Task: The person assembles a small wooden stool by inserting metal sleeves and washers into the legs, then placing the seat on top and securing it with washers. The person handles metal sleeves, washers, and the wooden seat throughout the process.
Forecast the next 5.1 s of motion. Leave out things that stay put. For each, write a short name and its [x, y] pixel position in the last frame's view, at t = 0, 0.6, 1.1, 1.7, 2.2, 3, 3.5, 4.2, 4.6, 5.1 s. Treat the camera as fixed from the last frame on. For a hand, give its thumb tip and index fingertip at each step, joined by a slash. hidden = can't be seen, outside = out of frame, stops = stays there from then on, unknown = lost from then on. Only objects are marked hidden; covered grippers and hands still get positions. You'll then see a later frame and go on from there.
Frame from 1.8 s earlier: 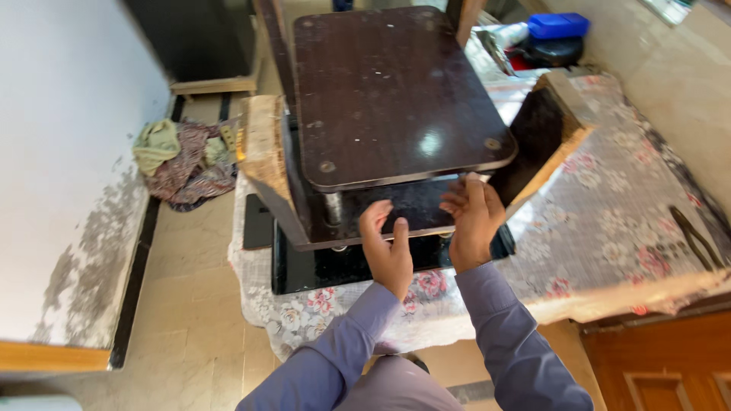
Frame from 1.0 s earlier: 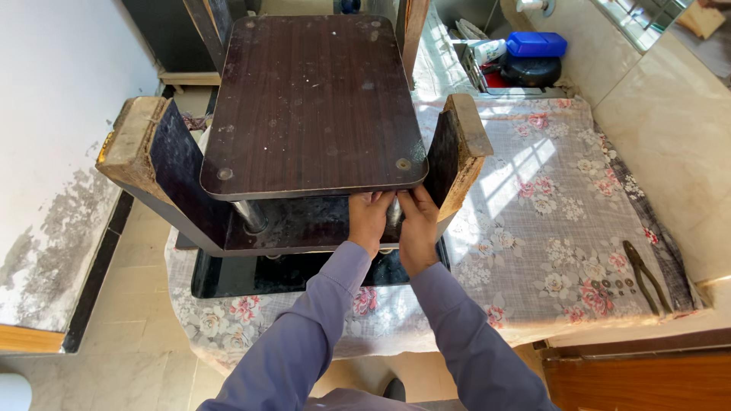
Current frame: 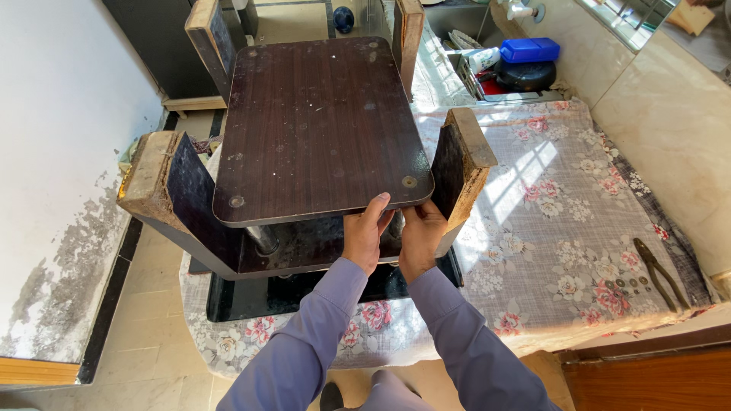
left hand: [385, 197]/[382, 190] [385, 206]/[380, 195] [373, 216]/[368, 208] [237, 272]/[224, 247] [79, 202]/[85, 185] [187, 85]/[187, 71] [110, 66]/[120, 50] [109, 44]/[123, 36] [177, 21]/[188, 18] [225, 0]/[236, 0]
right hand: [403, 201]/[404, 191] [410, 218]/[420, 180] [395, 238]/[425, 194] [303, 269]/[304, 226] [245, 222]/[242, 183] [236, 79]/[230, 44] [122, 59]/[131, 25] [127, 80]/[137, 57] [171, 52]/[180, 34] [209, 29]/[216, 19]

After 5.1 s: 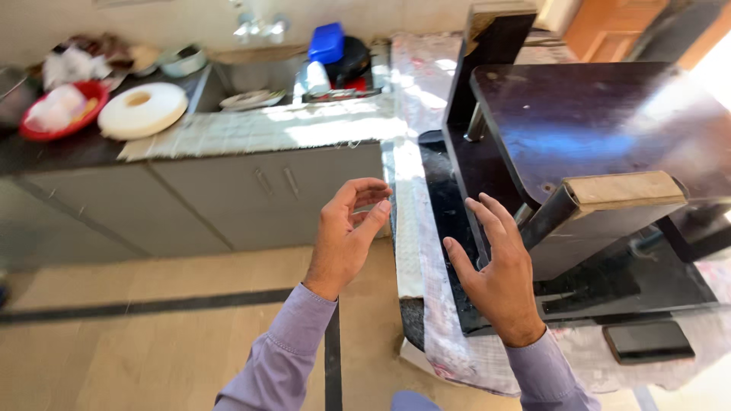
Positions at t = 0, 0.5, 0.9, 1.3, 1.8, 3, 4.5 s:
dark brown wooden seat board: [600, 123] [600, 123] [600, 123] [602, 134] [603, 132] [596, 131] [594, 138]
left hand: [387, 205]/[386, 188] [419, 123]/[425, 111] [466, 96]/[468, 74] [478, 111]/[487, 107] [479, 108]/[494, 100] [475, 103]/[491, 89] [513, 208]/[506, 235]
right hand: [448, 242]/[471, 200] [443, 157]/[474, 128] [460, 97]/[476, 76] [454, 94]/[468, 77] [449, 92]/[463, 75] [463, 98]/[472, 79] [516, 228]/[530, 221]

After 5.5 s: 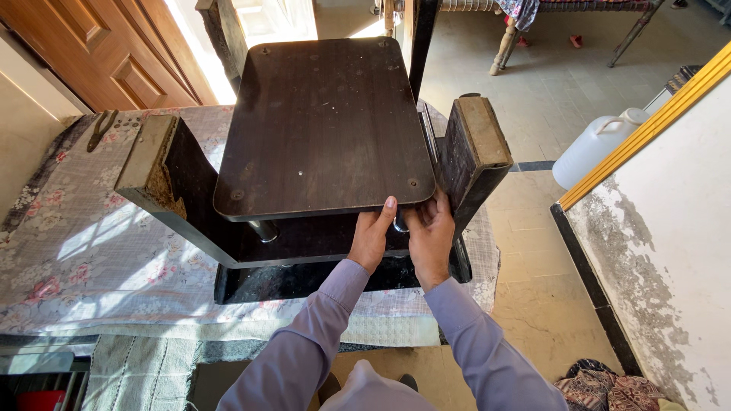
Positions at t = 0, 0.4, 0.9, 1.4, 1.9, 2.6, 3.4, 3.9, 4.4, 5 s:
left hand: [390, 199]/[395, 192] [390, 200]/[395, 213] [258, 209]/[239, 199] [256, 218]/[215, 201] [294, 215]/[263, 186] [385, 219]/[380, 199] [539, 261]/[539, 227] [512, 187]/[497, 156] [462, 102]/[449, 78] [412, 29]/[398, 9]
right hand: [405, 204]/[426, 176] [397, 215]/[433, 177] [322, 220]/[324, 206] [239, 195]/[239, 190] [287, 194]/[293, 171] [403, 197]/[422, 181] [550, 262]/[597, 220] [583, 206]/[613, 162] [544, 100]/[561, 59] outside

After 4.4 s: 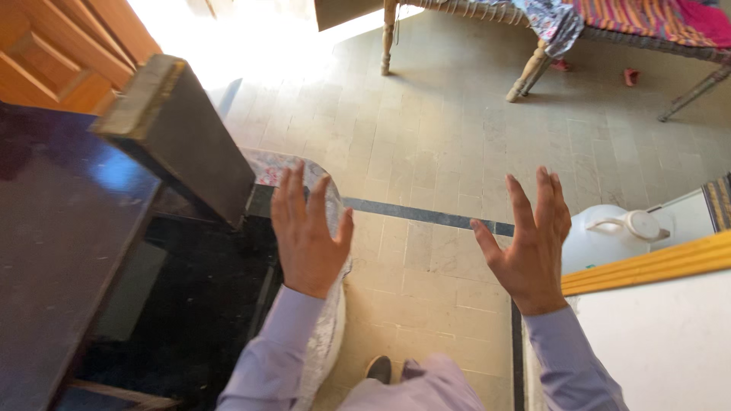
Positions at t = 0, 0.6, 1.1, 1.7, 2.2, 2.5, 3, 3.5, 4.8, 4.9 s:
left hand: [346, 208]/[323, 176] [335, 61]/[309, 32] [245, 21]/[210, 0] [143, 40]/[105, 39] [116, 80]/[88, 84] [121, 75]/[94, 77] [189, 91]/[205, 98] [195, 93]/[201, 104] [0, 8]/outside outside
right hand: [474, 224]/[509, 176] [427, 19]/outside outside [96, 46]/[43, 26] [68, 92]/[8, 93] [63, 84]/outside [175, 118]/[170, 128] [189, 130]/[181, 136] outside outside

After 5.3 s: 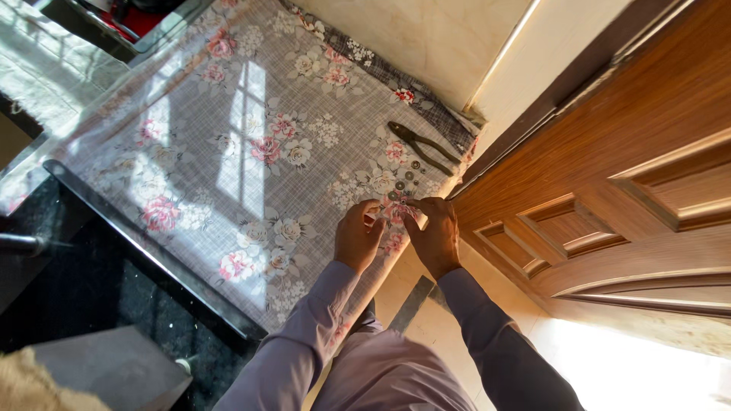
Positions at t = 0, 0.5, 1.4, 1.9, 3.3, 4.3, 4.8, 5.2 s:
flat metal washer: [394, 195] [392, 196] [378, 207] [171, 359] outside outside outside outside
left hand: [385, 220]/[378, 202] [387, 209]/[386, 194] [371, 208]/[372, 201] [163, 375]/[163, 343] outside outside outside outside
right hand: [406, 215]/[409, 200] [395, 203]/[399, 191] [383, 217]/[381, 197] [187, 371]/[157, 352] outside outside outside outside

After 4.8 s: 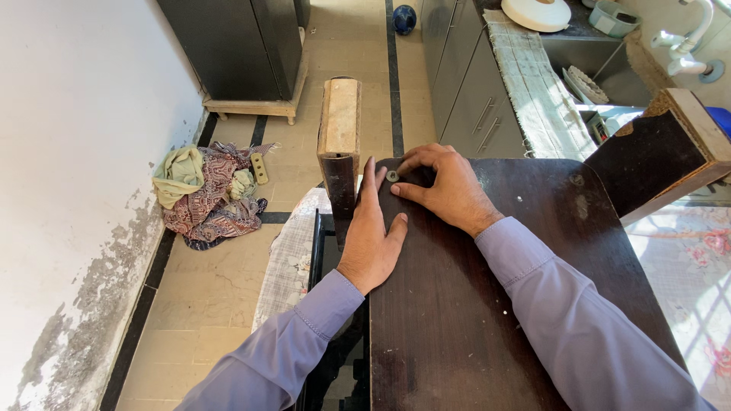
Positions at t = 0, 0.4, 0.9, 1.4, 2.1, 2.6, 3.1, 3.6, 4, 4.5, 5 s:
left hand: [404, 218]/[366, 158] [402, 219]/[364, 159] [406, 224]/[373, 164] outside/[429, 298] unknown
right hand: [395, 192]/[402, 169] [394, 192]/[400, 167] [401, 202]/[414, 165] [509, 369]/[571, 297] outside outside outside outside outside outside outside

